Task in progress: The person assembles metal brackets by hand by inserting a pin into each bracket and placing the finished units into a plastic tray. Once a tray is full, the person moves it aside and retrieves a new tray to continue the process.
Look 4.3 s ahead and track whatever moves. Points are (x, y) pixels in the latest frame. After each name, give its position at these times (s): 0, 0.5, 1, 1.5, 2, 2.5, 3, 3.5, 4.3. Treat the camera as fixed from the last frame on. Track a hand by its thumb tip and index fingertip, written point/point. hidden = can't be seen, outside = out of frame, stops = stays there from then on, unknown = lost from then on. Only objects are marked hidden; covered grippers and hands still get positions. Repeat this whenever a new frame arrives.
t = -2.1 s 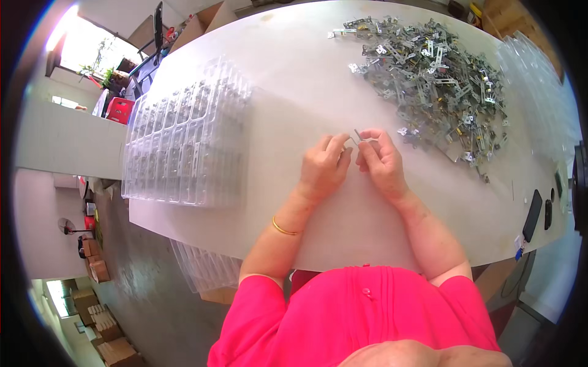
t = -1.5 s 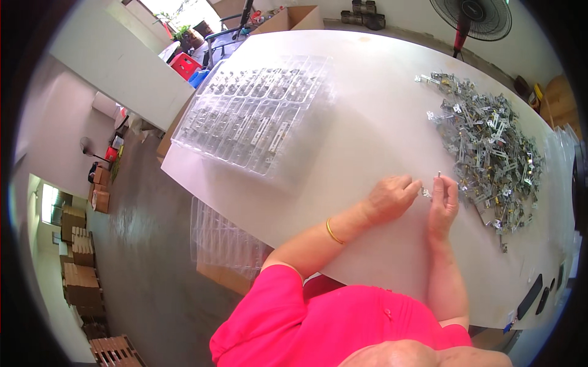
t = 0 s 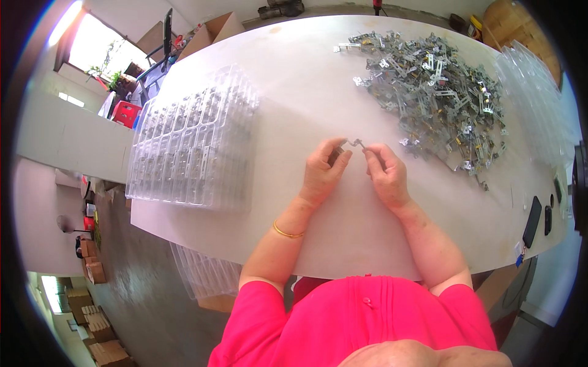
thin metal pin: (363, 146) (367, 144) (393, 138) (376, 150) (388, 142) (370, 149) (357, 153) (358, 154) (365, 147)
slotted metal bracket: (347, 144) (358, 156) (375, 160) (363, 157) (369, 143) (333, 146) (348, 150) (347, 151) (342, 146)
left hand: (347, 153)/(344, 142) (358, 160)/(359, 147) (371, 172)/(372, 159) (366, 164)/(366, 154) (352, 151)/(357, 131) (326, 137)/(340, 145) (341, 147)/(346, 157) (342, 149)/(343, 158) (333, 143)/(340, 155)
right hand: (367, 154)/(365, 154) (377, 151)/(368, 149) (393, 142)/(389, 145) (379, 155)/(378, 156) (395, 142)/(391, 143) (371, 153)/(367, 155) (363, 159)/(360, 163) (361, 160)/(362, 160) (369, 153)/(368, 157)

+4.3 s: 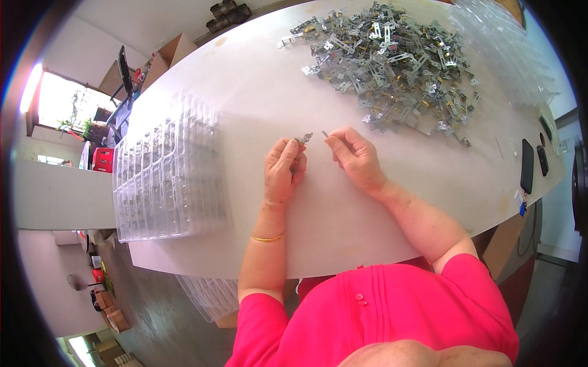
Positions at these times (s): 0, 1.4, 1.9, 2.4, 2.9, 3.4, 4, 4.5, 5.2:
slotted metal bracket: (302, 140) (321, 158) (318, 154) (311, 131) (315, 140) (320, 135) (301, 138) (296, 135) (185, 123)
left hand: (293, 140)/(303, 150) (322, 160)/(317, 163) (326, 153)/(320, 146) (312, 147)/(310, 147) (318, 150)/(309, 142) (318, 146)/(312, 141) (305, 142)/(299, 146) (294, 142)/(287, 143) (182, 135)/(184, 140)
right hand: (331, 139)/(331, 143) (326, 148)/(323, 148) (330, 139)/(327, 139) (338, 136)/(335, 132) (328, 144)/(329, 142) (337, 137)/(339, 138) (333, 140)/(335, 142) (332, 140)/(333, 142) (336, 133)/(336, 137)

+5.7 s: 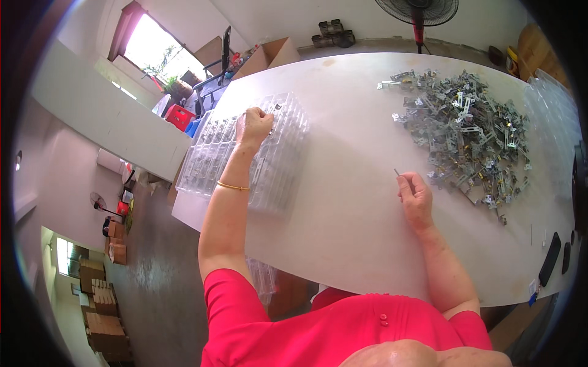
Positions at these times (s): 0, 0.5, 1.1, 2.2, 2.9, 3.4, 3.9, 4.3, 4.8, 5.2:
thin metal pin: (398, 173) (396, 173) (399, 173) (418, 163) (421, 156) (434, 146) (436, 143) (430, 147) (416, 164) (408, 171)
clear plastic compartment tray: (254, 275) (254, 275) (254, 275) (254, 275) (208, 282) (210, 288) (220, 290) (207, 297) (196, 297) (216, 295)
left hand: (269, 116)/(265, 122) (272, 116)/(267, 119) (242, 124)/(239, 128) (265, 265)/(261, 267) (262, 271)/(258, 272) (263, 270)/(260, 271) (265, 273)/(262, 272) (260, 281)/(258, 283) (248, 298)/(247, 301) (239, 306)/(238, 308)
right hand: (399, 178)/(398, 181) (398, 178)/(397, 181) (402, 176)/(400, 180) (419, 169)/(416, 170) (423, 163)/(421, 163) (434, 152)/(433, 151) (436, 147)/(435, 146) (431, 154)/(430, 155) (419, 170)/(416, 171) (410, 177)/(406, 180)

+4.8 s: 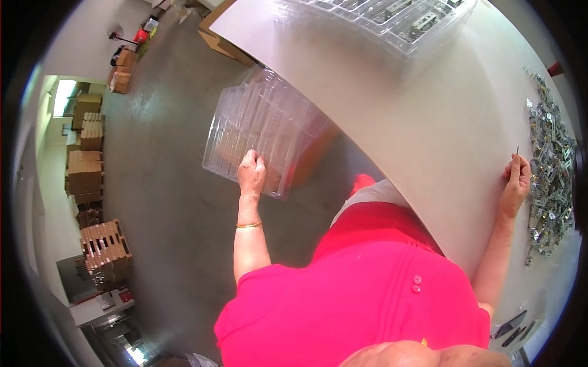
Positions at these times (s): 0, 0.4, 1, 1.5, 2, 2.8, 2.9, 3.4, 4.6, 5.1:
thin metal pin: (517, 151) (510, 150) (504, 150) (497, 147) (494, 146) (494, 146) (492, 147) (498, 153) (493, 148) (487, 146)
clear plastic compartment tray: (254, 139) (248, 146) (198, 98) outside outside outside outside outside outside outside
left hand: (261, 156)/(258, 158) (244, 161)/(241, 164) (201, 132)/(203, 140) outside/(283, 1) outside outside outside outside outside (523, 100)/(527, 100)
right hand: (517, 158)/(512, 155) (509, 156)/(503, 154) (505, 155)/(500, 155) (497, 152)/(494, 155) (495, 153)/(491, 156) (495, 152)/(491, 155) (493, 154)/(490, 157) (499, 158)/(495, 160) (494, 155)/(491, 157) (490, 154)/(488, 154)

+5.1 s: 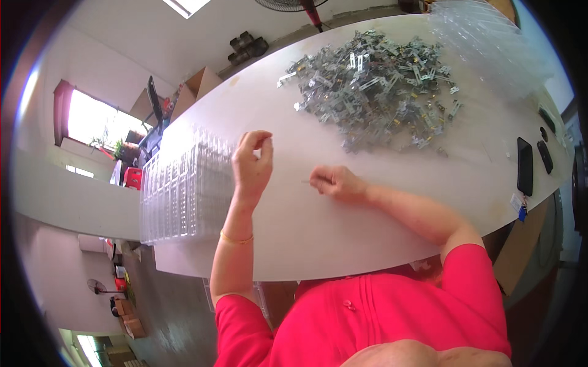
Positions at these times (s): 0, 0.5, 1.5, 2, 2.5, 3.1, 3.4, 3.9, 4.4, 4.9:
thin metal pin: (308, 181) (312, 213) (315, 204) (315, 208) (313, 214) (313, 217) (312, 217) (312, 216) (313, 215) (314, 211)
slotted metal bracket: hidden hidden (289, 142) (293, 129) (294, 129) (293, 132) (292, 131) (276, 126) (291, 136) (290, 133)
slotted metal bracket: hidden hidden (301, 132) (303, 125) (303, 130) (302, 148) (302, 148) (290, 138) (278, 136) (264, 134)
slotted metal bracket: hidden hidden (324, 137) (320, 127) (321, 127) (317, 166) stops
left hand: (267, 139)/(268, 134) (328, 110)/(319, 115) (283, 152)/(282, 158) (290, 133)/(288, 141) (290, 135)/(288, 143) (294, 156)/(287, 161) (300, 137)/(292, 140) (276, 131)/(274, 139) (299, 140)/(289, 137) (273, 126)/(278, 126)
right hand: (314, 181)/(316, 181) (321, 211)/(321, 209) (325, 205)/(324, 203) (324, 208)/(324, 206) (321, 215)/(323, 212) (323, 218)/(324, 215) (322, 217)/(323, 214) (322, 217)/(323, 214) (322, 216)/(324, 214) (324, 212)/(325, 210)

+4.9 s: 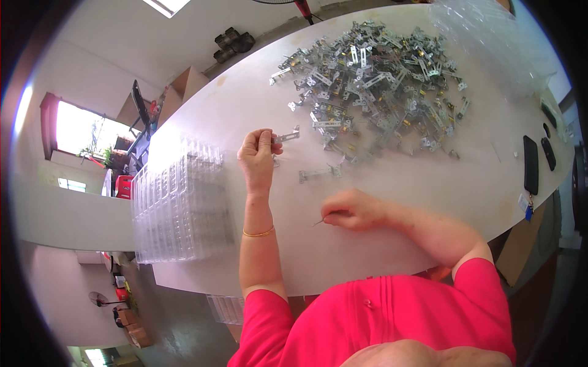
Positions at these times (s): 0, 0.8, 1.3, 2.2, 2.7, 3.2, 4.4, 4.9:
thin metal pin: (319, 223) (286, 120) (302, 109) (281, 128) (281, 136) (281, 140) (283, 135) (291, 138)
slotted metal bracket: (286, 138) (285, 141) (298, 144) (276, 149) (279, 141) (282, 146) (277, 145) (292, 152)
left hand: (267, 132)/(272, 131) (265, 139)/(275, 133) (282, 145)/(267, 132) (269, 143)/(287, 135) (273, 143)/(285, 138) (287, 147)/(287, 139) (270, 148)/(282, 140) (297, 153)/(289, 147)
right hand: (329, 223)/(330, 221) (294, 125)/(294, 122) (308, 111)/(310, 109) (296, 130)/(296, 129) (294, 138)/(298, 137) (291, 142)/(293, 134) (293, 136)/(297, 133) (302, 137)/(302, 146)

